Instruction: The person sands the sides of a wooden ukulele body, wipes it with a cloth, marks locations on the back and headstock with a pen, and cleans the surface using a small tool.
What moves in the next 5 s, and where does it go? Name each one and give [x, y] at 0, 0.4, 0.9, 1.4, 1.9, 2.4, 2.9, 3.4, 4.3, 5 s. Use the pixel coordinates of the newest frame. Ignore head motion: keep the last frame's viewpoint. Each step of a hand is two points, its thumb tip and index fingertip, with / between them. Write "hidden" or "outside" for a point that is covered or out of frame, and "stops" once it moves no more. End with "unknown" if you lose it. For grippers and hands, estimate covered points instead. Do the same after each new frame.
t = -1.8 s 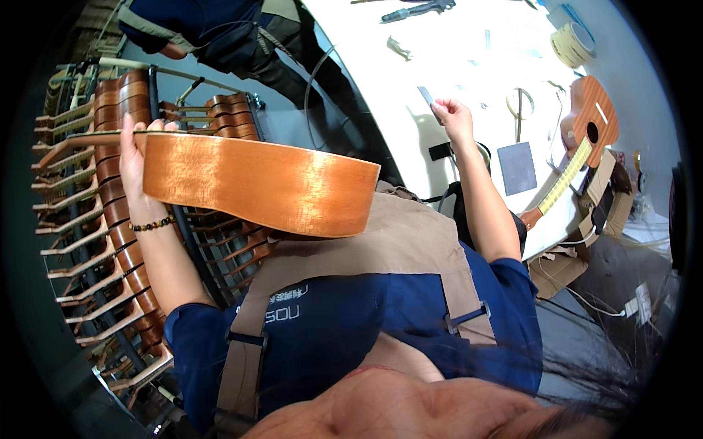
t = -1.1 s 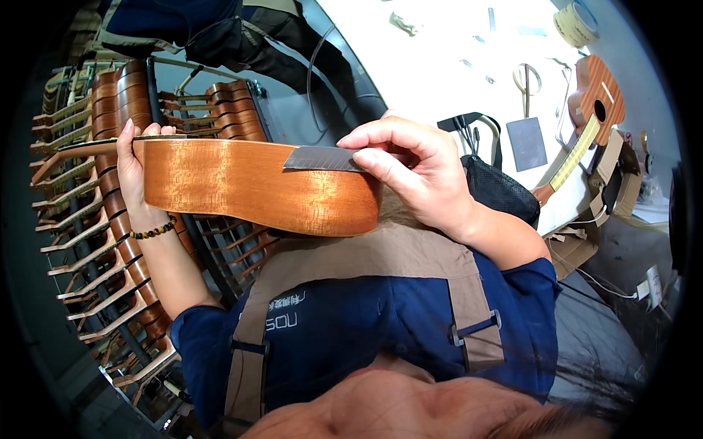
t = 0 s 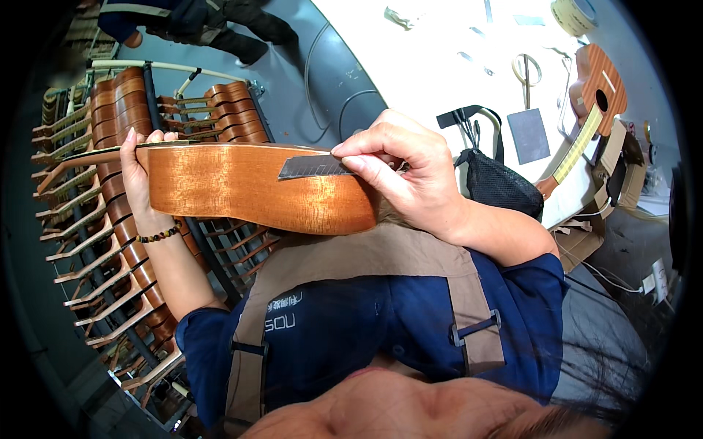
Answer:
glossy wooden ukulele: [250, 185] [250, 185] [251, 185] [251, 182] [252, 182] [253, 179] [254, 176] [253, 176] [258, 173] [266, 159]
long grey scraper blade: [316, 167] [318, 170] [331, 165] [312, 168] [309, 163] [307, 159] [306, 163] [308, 158] [379, 88] hidden
left hand: [132, 133]/[141, 144] [132, 132]/[142, 143] [131, 130]/[140, 140] [132, 126]/[141, 137] [134, 125]/[143, 136] [139, 121]/[149, 134] [143, 118]/[152, 130] [142, 120]/[150, 134] [146, 118]/[156, 129] [155, 104]/[163, 118]
right hand: [353, 160]/[348, 156] [354, 157]/[346, 151] [365, 166]/[362, 160] [348, 166]/[345, 157] [344, 162]/[341, 154] [342, 160]/[339, 150] [341, 161]/[339, 151] [341, 147]/[340, 145] [401, 89]/[398, 91] [340, 154]/[327, 115]

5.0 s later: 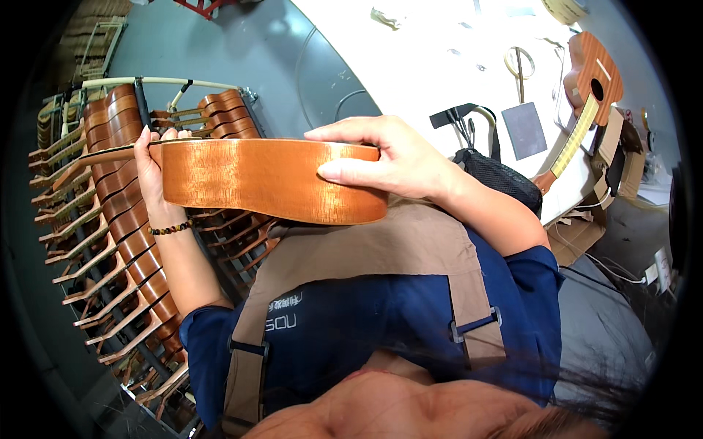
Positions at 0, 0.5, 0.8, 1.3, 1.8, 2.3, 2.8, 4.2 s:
glossy wooden ukulele: [260, 178] [268, 171] [276, 159] [325, 121] [332, 102] [314, 82] [306, 58] [308, 51]
small thin metal blade: [453, 52] [453, 52] [453, 52] [453, 52] [447, 37] [442, 26] [413, 14] [420, 40]
left hand: [146, 128]/[155, 141] [156, 117]/[165, 131] [168, 111]/[177, 124] [235, 66]/[242, 75] [247, 52]/[250, 59] [229, 42]/[233, 48] [226, 21]/[230, 27] [235, 10]/[236, 18]
right hand: [332, 172]/[316, 131] [347, 158]/[325, 138] [358, 117]/[341, 127] [447, 104]/[447, 107] [468, 55]/[468, 56] [440, 31]/[438, 30] [412, 21]/[414, 18] [426, 49]/[424, 42]

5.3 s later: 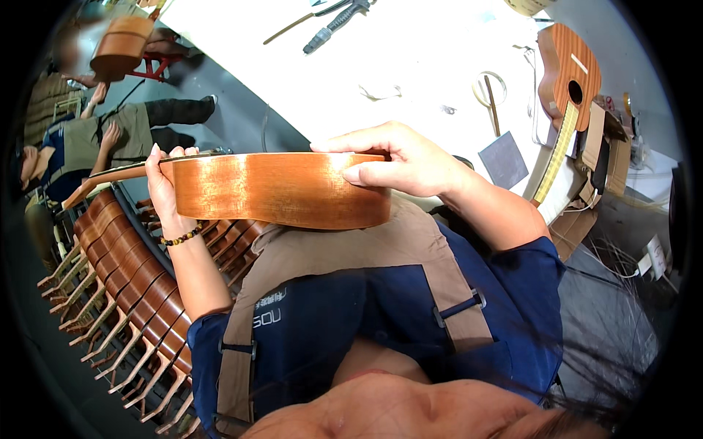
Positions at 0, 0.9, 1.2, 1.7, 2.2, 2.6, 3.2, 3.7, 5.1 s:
glossy wooden ukulele: [267, 189] [252, 266] [250, 247] [261, 250] [250, 263] [221, 264] [217, 250] [234, 222] [276, 170]
black mesh pouch with strap and cables: [454, 198] [454, 198] [454, 198] [468, 241] [413, 220] [301, 196] [298, 185] [307, 195] [327, 156]
left hand: [154, 145]/[164, 160] [184, 263]/[189, 271] [180, 256]/[187, 261] [190, 254]/[192, 260] [202, 263]/[196, 264] [182, 261]/[173, 260] [198, 245]/[188, 242] [198, 226]/[195, 229] [263, 170]/[256, 172]
right hand: [348, 176]/[320, 152] [414, 150]/[400, 139] [503, 197]/[506, 172] [444, 222]/[458, 208] [403, 199]/[415, 192] [333, 206]/[344, 201] [329, 204]/[340, 198] [337, 217]/[353, 211] [345, 167]/[344, 165]

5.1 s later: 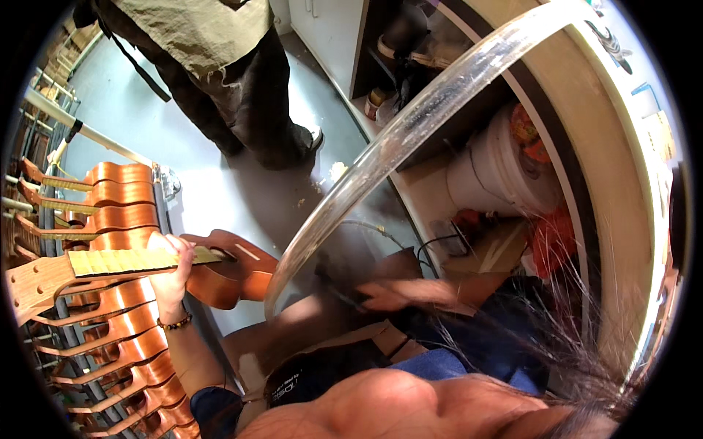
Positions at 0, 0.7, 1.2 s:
glossy wooden ukulele: [220, 269] [264, 282] [235, 286]
black mesh pouch with strap and cables: [343, 283] [271, 225] [256, 261]
left hand: [190, 254]/[173, 253] [259, 279]/[252, 259] [254, 287]/[245, 254]
right hand: [359, 310]/[354, 302] [268, 240]/[262, 224] [256, 267]/[250, 254]

